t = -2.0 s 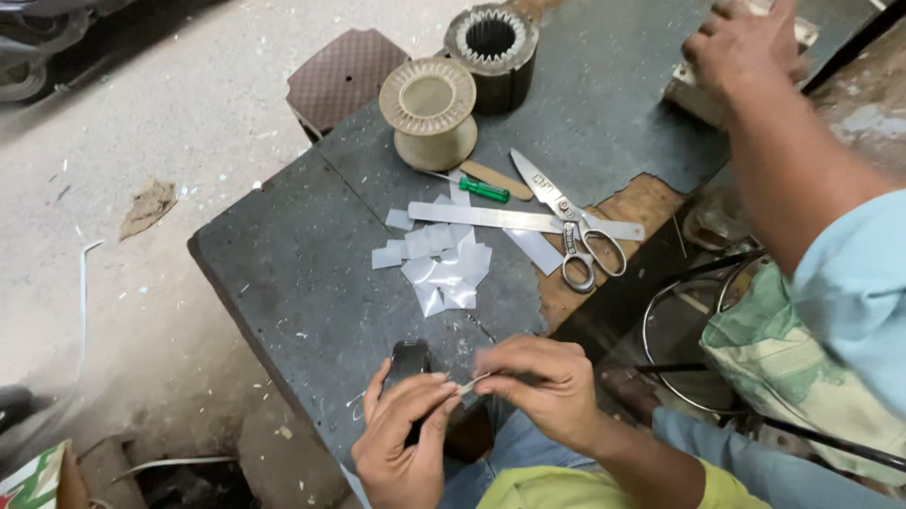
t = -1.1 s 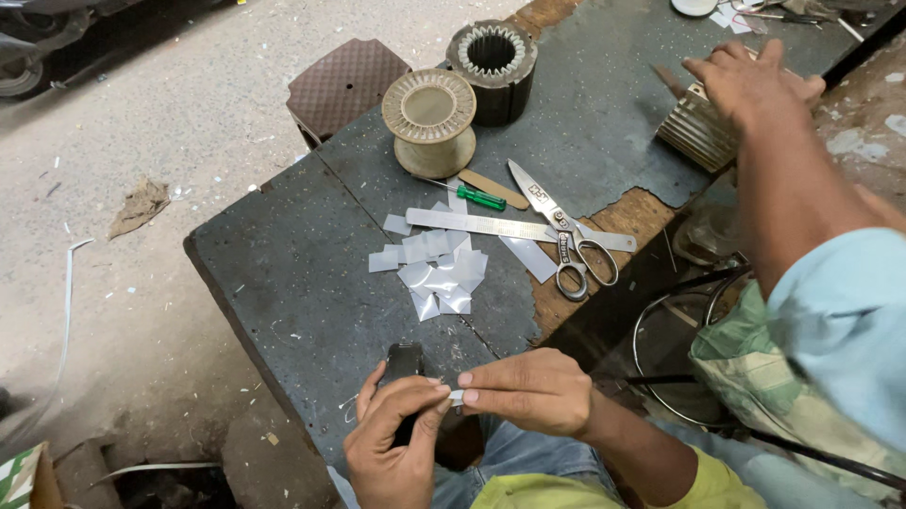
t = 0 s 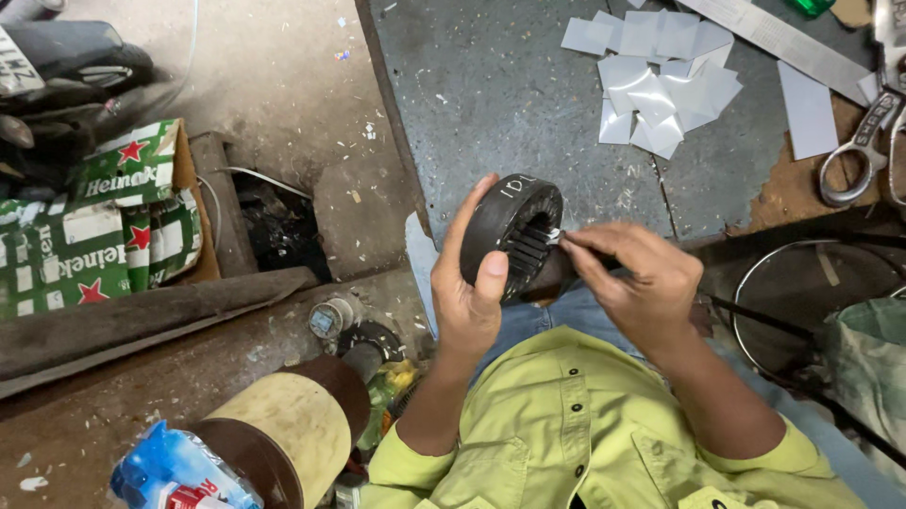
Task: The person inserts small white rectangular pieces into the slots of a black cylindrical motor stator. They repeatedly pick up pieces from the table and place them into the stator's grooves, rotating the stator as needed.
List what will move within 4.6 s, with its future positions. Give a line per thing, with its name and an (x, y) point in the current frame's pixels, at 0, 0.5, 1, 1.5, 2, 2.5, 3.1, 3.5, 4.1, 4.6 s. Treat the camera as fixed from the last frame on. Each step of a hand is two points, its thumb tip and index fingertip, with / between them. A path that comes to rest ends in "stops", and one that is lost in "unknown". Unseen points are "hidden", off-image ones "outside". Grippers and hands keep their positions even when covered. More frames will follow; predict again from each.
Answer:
black motor stator: (511, 235) (502, 236) (474, 241) (489, 238) (463, 225) (480, 199) (492, 226) (477, 250) (412, 275) (435, 280)
small white insulation piece: (556, 236) (540, 242) (516, 251) hidden hidden hidden hidden hidden hidden hidden
small white insulation piece: hidden hidden hidden hidden hidden (545, 230) (543, 267) (545, 278) (462, 285) (483, 278)
left hand: (499, 253)/(486, 184) (505, 268)/(486, 190) (474, 275)/(459, 189) (510, 275)/(472, 184) (497, 261)/(446, 163) (519, 237)/(518, 213) (519, 260)/(522, 240) (502, 268)/(465, 190) (382, 286)/(380, 213) (422, 309)/(411, 227)
right hand: (564, 243)/(572, 228) (551, 262)/(559, 243) (527, 265)/(525, 248) (657, 121)/(688, 87) (629, 160)/(641, 136) (567, 245)/(572, 214) (572, 274)/(573, 260) (556, 290)/(574, 270) (484, 291)/(478, 277) (497, 290)/(500, 274)

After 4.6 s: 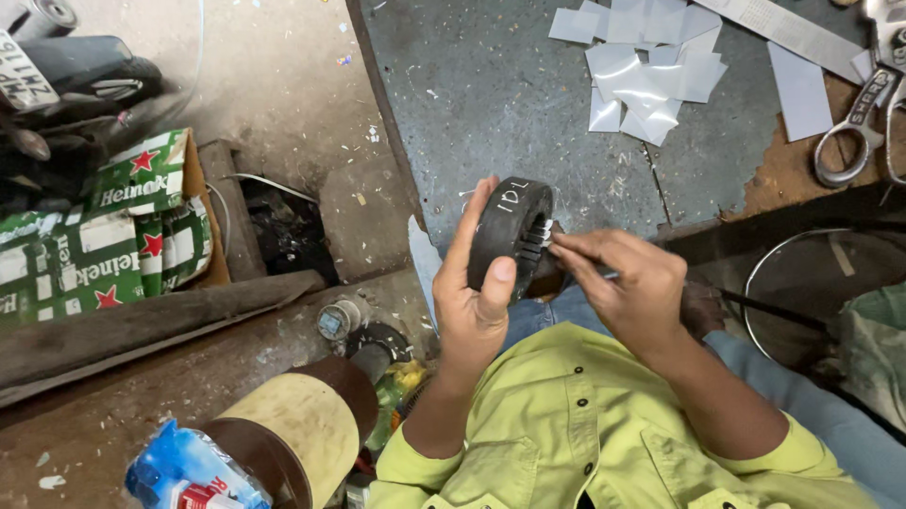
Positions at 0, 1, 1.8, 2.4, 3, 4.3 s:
black motor stator: (511, 236) (514, 242) (532, 210) (550, 179) (557, 156) (523, 199)
small white insulation piece: hidden hidden hidden (685, 64) (607, 186) (572, 209)
left hand: (506, 261)/(480, 191) (510, 262)/(487, 196) (546, 226)/(518, 172) (564, 195)/(534, 127) (588, 188)/(595, 174) (505, 199)/(499, 143)
right hand: (561, 251)/(564, 234) (559, 260)/(563, 244) (713, 91)/(732, 41) (677, 85)/(694, 41) (638, 199)/(632, 178) (595, 213)/(592, 198)

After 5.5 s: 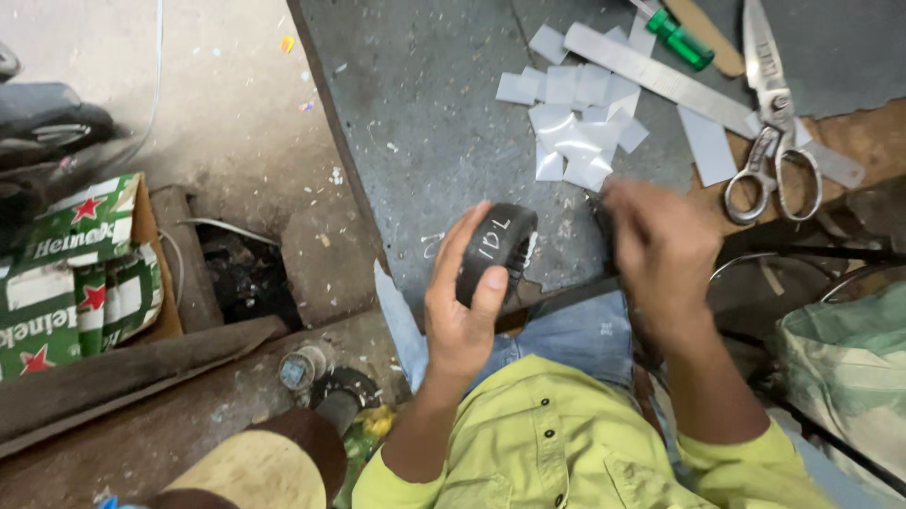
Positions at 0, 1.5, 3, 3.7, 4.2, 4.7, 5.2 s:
black motor stator: (497, 254) (519, 233) (480, 258) (480, 258) (485, 260) (520, 220) (535, 211)
small white insulation piece: hidden (577, 260) (516, 265) (520, 273) hidden hidden hidden
small white insulation piece: hidden hidden hidden hidden hidden (586, 143) (604, 245)
left hand: (501, 270)/(479, 211) (560, 263)/(555, 243) (472, 260)/(458, 207) (473, 260)/(459, 209) (484, 262)/(462, 209) (538, 235)/(513, 184) (579, 247)/(578, 223)
right hand: (615, 200)/(616, 184) (602, 262)/(603, 246) (530, 271)/(528, 254) (529, 278)/(537, 264) (545, 271)/(545, 253) (575, 152)/(591, 115) (599, 258)/(615, 229)

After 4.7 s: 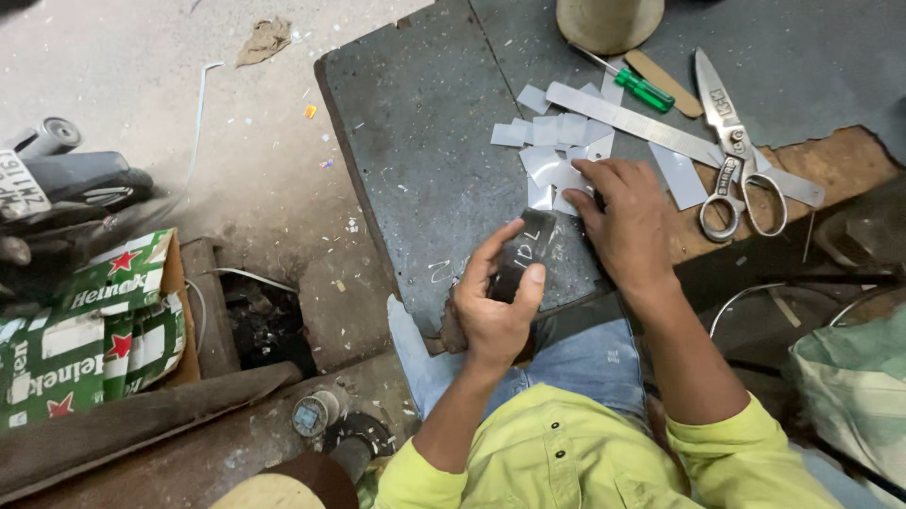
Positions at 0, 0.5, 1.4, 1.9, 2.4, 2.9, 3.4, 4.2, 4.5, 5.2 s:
black motor stator: (522, 254) (533, 245) (527, 247) (497, 263) (500, 266) (504, 265) (510, 262) (521, 257) (521, 275) (525, 252)
small white insulation piece: (578, 187) (597, 273) (558, 277) (535, 285) (529, 281) (536, 281) hidden hidden hidden hidden
small white insulation piece: hidden hidden hidden hidden hidden hidden hidden (610, 182) (606, 229) (573, 279)
left hand: (539, 267)/(514, 224) (574, 274)/(571, 253) (546, 270)/(552, 247) (492, 262)/(477, 214) (497, 270)/(479, 221) (506, 273)/(484, 220) (521, 273)/(495, 219) (546, 270)/(489, 203) (580, 285)/(535, 209) (558, 273)/(559, 258)
right hand: (569, 195)/(579, 163) (595, 286)/(606, 259) (568, 288)/(580, 266) (548, 296)/(550, 280) (533, 289)/(539, 270) (545, 289)/(549, 274) (574, 263)/(573, 243) (615, 200)/(618, 166) (622, 233)/(621, 212) (587, 270)/(580, 256)

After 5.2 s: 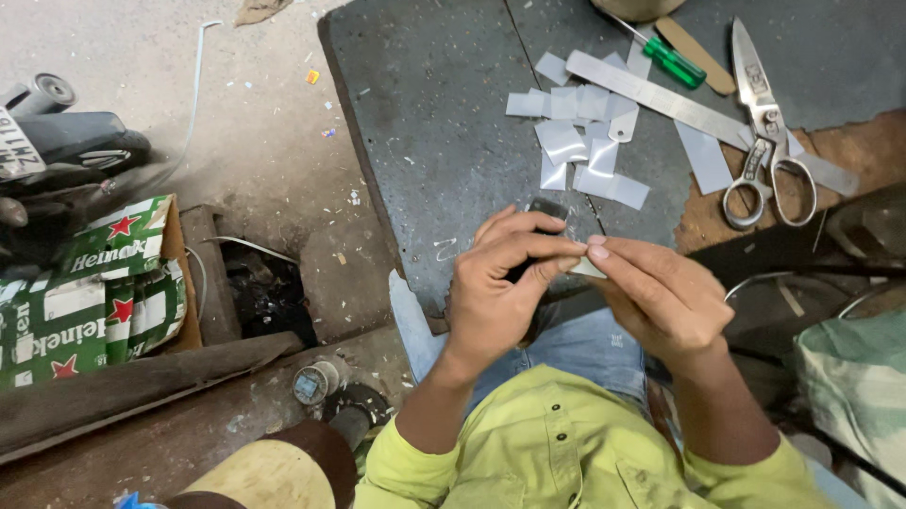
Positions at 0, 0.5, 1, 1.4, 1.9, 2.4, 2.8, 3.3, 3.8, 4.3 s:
black motor stator: (538, 236) (531, 250) (501, 257) (506, 259) (509, 258) (516, 253) (537, 253) (542, 255) (539, 244) (533, 249)
small white insulation piece: (586, 266) (583, 260) (538, 273) (537, 274) (545, 272) hidden hidden hidden hidden hidden
small white insulation piece: (630, 192) (630, 192) (630, 192) (630, 192) (630, 192) (630, 192) (632, 188) (654, 261) (602, 299) (571, 308)
left hand: (571, 259)/(573, 243) (556, 258)/(541, 213) (491, 250)/(480, 204) (498, 255)/(483, 208) (503, 255)/(487, 207) (524, 260)/(503, 207) (562, 263)/(520, 199) (598, 295)/(511, 207) (582, 308)/(586, 296) (558, 309)/(569, 300)
right hand: (601, 257)/(596, 242) (595, 264)/(607, 243) (555, 283)/(548, 267) (541, 288)/(547, 260) (557, 275)/(562, 262) (601, 228)/(610, 213) (633, 203)/(643, 174) (678, 265)/(680, 251) (630, 295)/(627, 282) (583, 295)/(587, 289)

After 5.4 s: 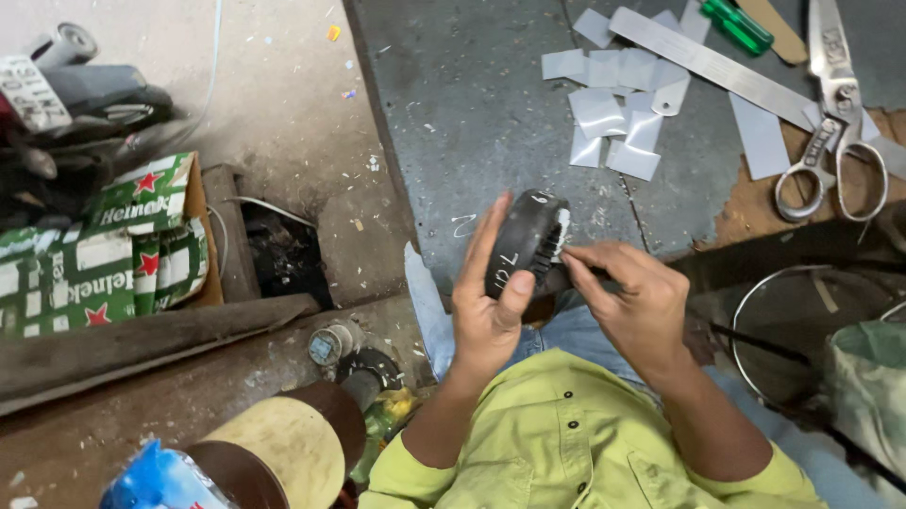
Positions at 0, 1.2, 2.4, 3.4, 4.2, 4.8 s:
black motor stator: (528, 245) (528, 252) (574, 228) (570, 230) (541, 244) (530, 252)
small white insulation piece: (634, 161) (634, 161) (666, 171) (612, 286) (578, 268) (562, 259)
left hand: (528, 273)/(502, 204) (529, 278)/(502, 210) (613, 260)/(535, 173) (597, 284)/(607, 280) (540, 260)/(524, 196) (516, 271)/(504, 206)
right hand: (572, 259)/(577, 249) (573, 271)/(580, 254) (670, 190)/(696, 159) (635, 282)/(636, 277) (590, 282)/(596, 261) (565, 275)/(572, 254)

